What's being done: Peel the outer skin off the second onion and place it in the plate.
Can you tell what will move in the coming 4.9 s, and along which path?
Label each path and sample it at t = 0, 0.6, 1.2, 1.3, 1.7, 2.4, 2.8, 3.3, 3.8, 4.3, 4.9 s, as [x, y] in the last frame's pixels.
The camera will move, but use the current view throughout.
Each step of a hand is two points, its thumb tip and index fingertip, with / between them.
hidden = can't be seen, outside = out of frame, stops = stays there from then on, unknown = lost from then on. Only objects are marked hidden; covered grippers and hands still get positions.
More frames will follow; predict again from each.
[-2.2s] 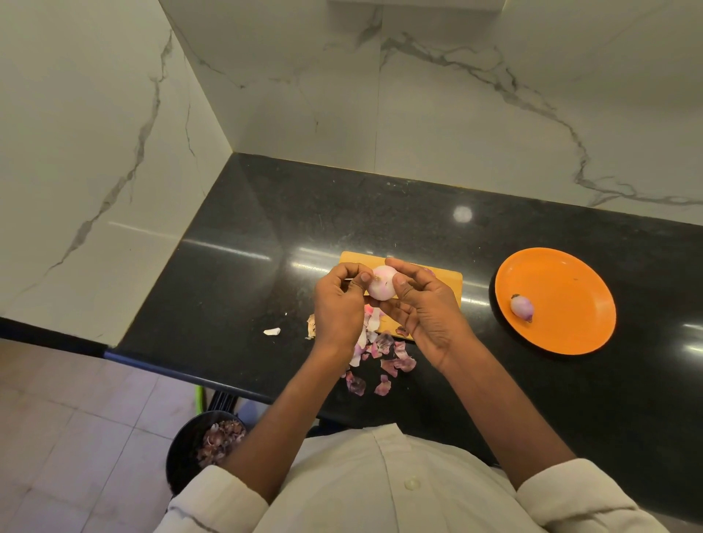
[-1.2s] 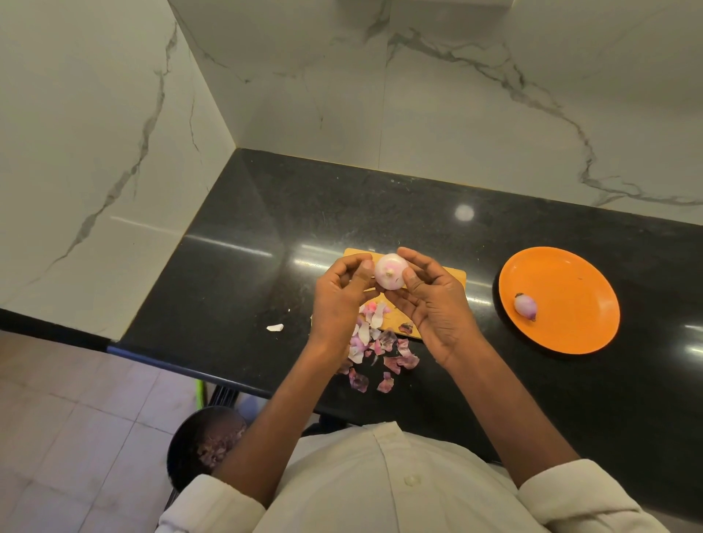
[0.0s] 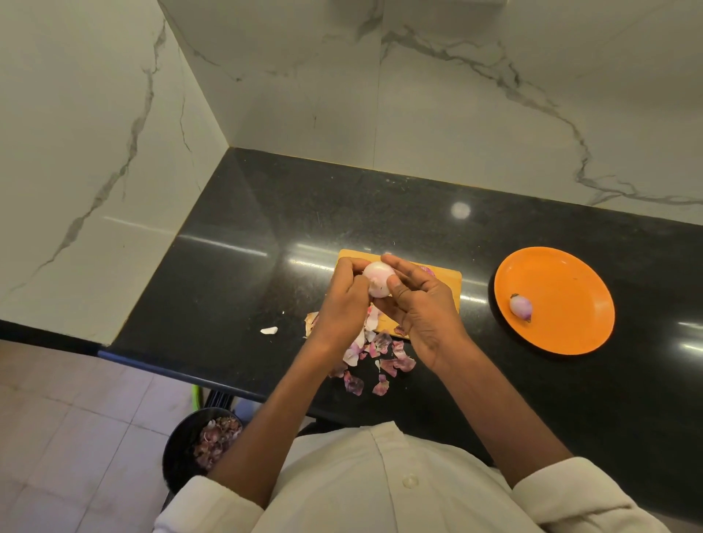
left hand: [366, 275]/[374, 270] [363, 278]/[370, 258] [362, 275]/[367, 267] [363, 276]/[369, 266] [356, 269]/[361, 257] [352, 273]/[365, 261] [364, 283]/[373, 261] [362, 280]/[371, 259] [367, 281]/[372, 277] [368, 284]/[372, 272] [366, 285]/[372, 271]
right hand: [390, 280]/[386, 261] [385, 283]/[380, 258] [390, 276]/[387, 260] [386, 279]/[384, 262] [383, 273]/[385, 257] [376, 285]/[374, 257] [377, 287]/[377, 261] [377, 284]/[377, 262] [383, 281]/[385, 259] [379, 282]/[380, 263] [389, 274]/[390, 254]

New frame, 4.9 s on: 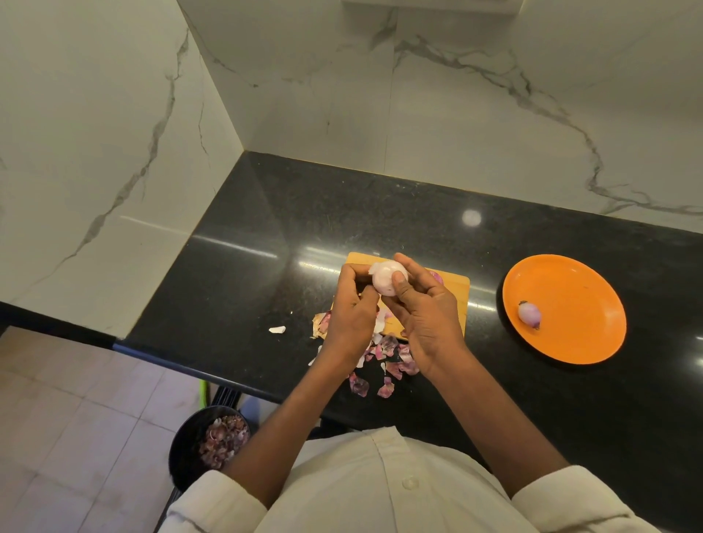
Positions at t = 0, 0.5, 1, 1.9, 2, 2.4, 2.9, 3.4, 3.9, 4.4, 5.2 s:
small pale onion: [388, 278] [388, 279] [383, 286] [380, 292] [380, 291] [378, 295] [383, 293] [377, 291] [374, 301] stops
left hand: [374, 287]/[379, 273] [368, 271]/[370, 275] [373, 274]/[390, 276] [368, 277]/[384, 270] [366, 277]/[383, 269] [367, 277]/[382, 270] [370, 274]/[382, 273] [357, 265]/[381, 280] [359, 268]/[379, 301] [359, 268]/[379, 299] [362, 267]/[379, 286]
right hand: [397, 276]/[398, 257] [385, 279]/[392, 257] [389, 280]/[387, 269] [400, 293]/[387, 280] [399, 290]/[386, 278] [388, 290]/[383, 287] [403, 288]/[394, 283] [376, 285]/[374, 277] [380, 292]/[372, 277] [388, 296]/[375, 281] [381, 295]/[379, 291]

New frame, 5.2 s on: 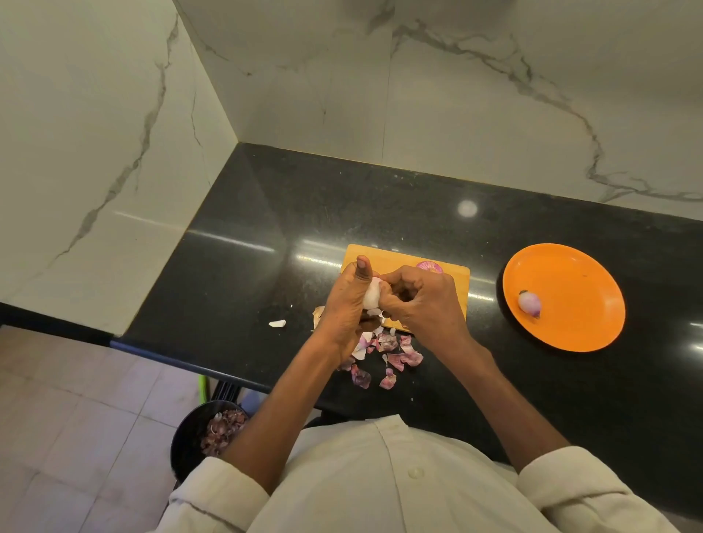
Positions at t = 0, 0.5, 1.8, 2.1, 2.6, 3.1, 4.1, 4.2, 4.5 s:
left hand: [363, 258]/[380, 278] [354, 255]/[383, 272] [359, 261]/[391, 299] [360, 263]/[393, 285] [362, 276]/[376, 282] [373, 280]/[389, 283] [360, 279]/[382, 292] [356, 280]/[378, 291] [370, 272]/[384, 287]
right hand: [383, 287]/[381, 282] [381, 279]/[380, 267] [387, 299]/[379, 278] [389, 288]/[380, 275] [381, 291]/[373, 274] [387, 298]/[382, 290] [397, 289]/[394, 275] [397, 287]/[395, 273] [391, 290]/[389, 276]

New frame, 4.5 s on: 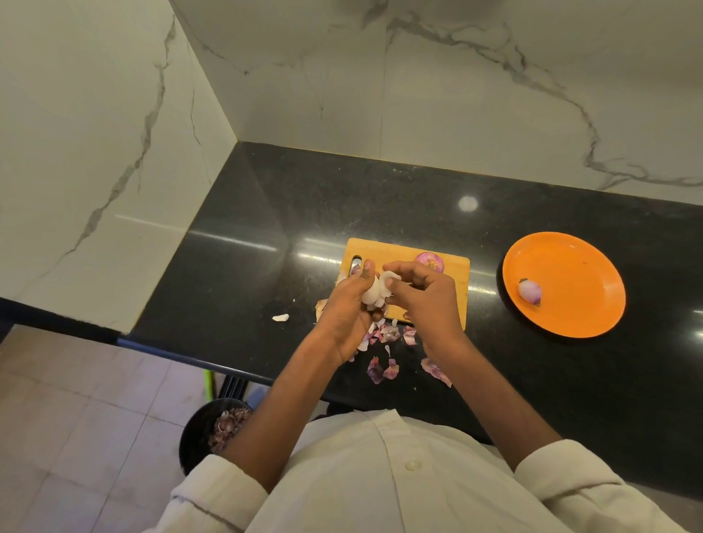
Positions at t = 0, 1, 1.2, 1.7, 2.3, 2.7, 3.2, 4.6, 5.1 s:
left hand: [370, 263]/[384, 277] [352, 262]/[380, 278] [360, 257]/[379, 275] [375, 253]/[383, 275] [364, 252]/[383, 270] [367, 255]/[378, 270] [361, 254]/[373, 265] [362, 273]/[367, 271] [373, 271]/[376, 267]

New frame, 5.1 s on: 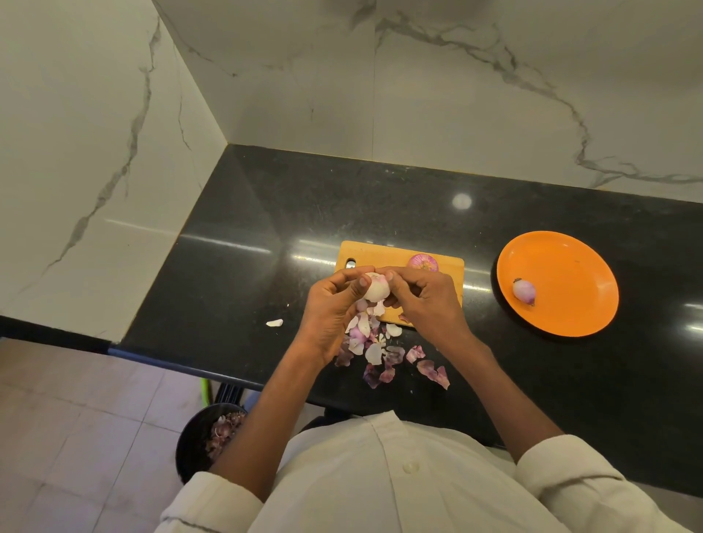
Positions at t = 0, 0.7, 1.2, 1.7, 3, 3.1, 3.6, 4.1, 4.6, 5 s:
right hand: [387, 279]/[379, 269] [381, 288]/[378, 270] [391, 267]/[386, 259] [399, 264]/[394, 252] [388, 287]/[378, 262] [387, 285]/[378, 264] [366, 295]/[370, 261] [394, 282]/[387, 271] [383, 288]/[384, 282] [379, 293]/[381, 266]

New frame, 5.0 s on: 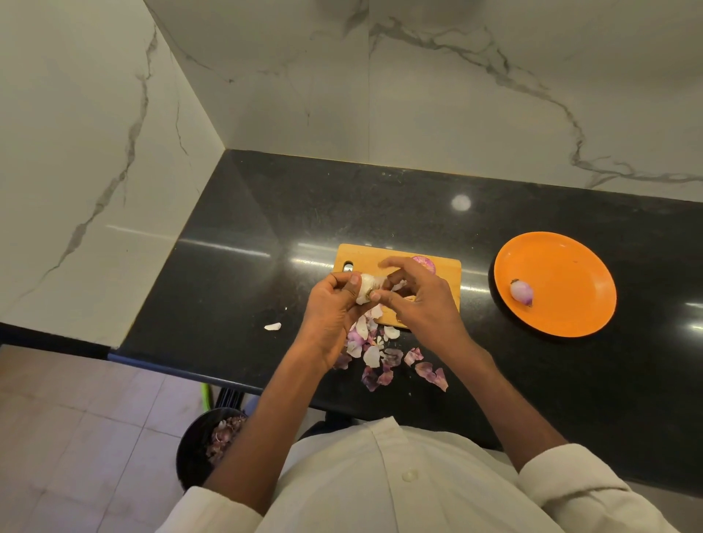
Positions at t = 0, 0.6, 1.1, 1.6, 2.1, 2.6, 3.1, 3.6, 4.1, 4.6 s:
small pale onion: [368, 289] [359, 291] [358, 296] [359, 300] [370, 295] [379, 295] [386, 297] [395, 304] [385, 289] [380, 291]
left hand: [354, 276]/[365, 277] [348, 274]/[364, 273] [353, 284]/[357, 278] [344, 286]/[359, 283] [356, 289]/[366, 284] [366, 284]/[367, 290] [354, 290]/[366, 296] [390, 298]/[385, 291] [377, 277]/[374, 287] [356, 278]/[367, 286]
right hand: [375, 295]/[377, 269] [380, 293]/[369, 287] [362, 295]/[365, 288] [392, 282]/[382, 294] [367, 302]/[369, 282] [372, 315]/[375, 284] [382, 314]/[383, 282] [401, 293]/[384, 298] [392, 276]/[373, 289] [382, 290]/[366, 278]

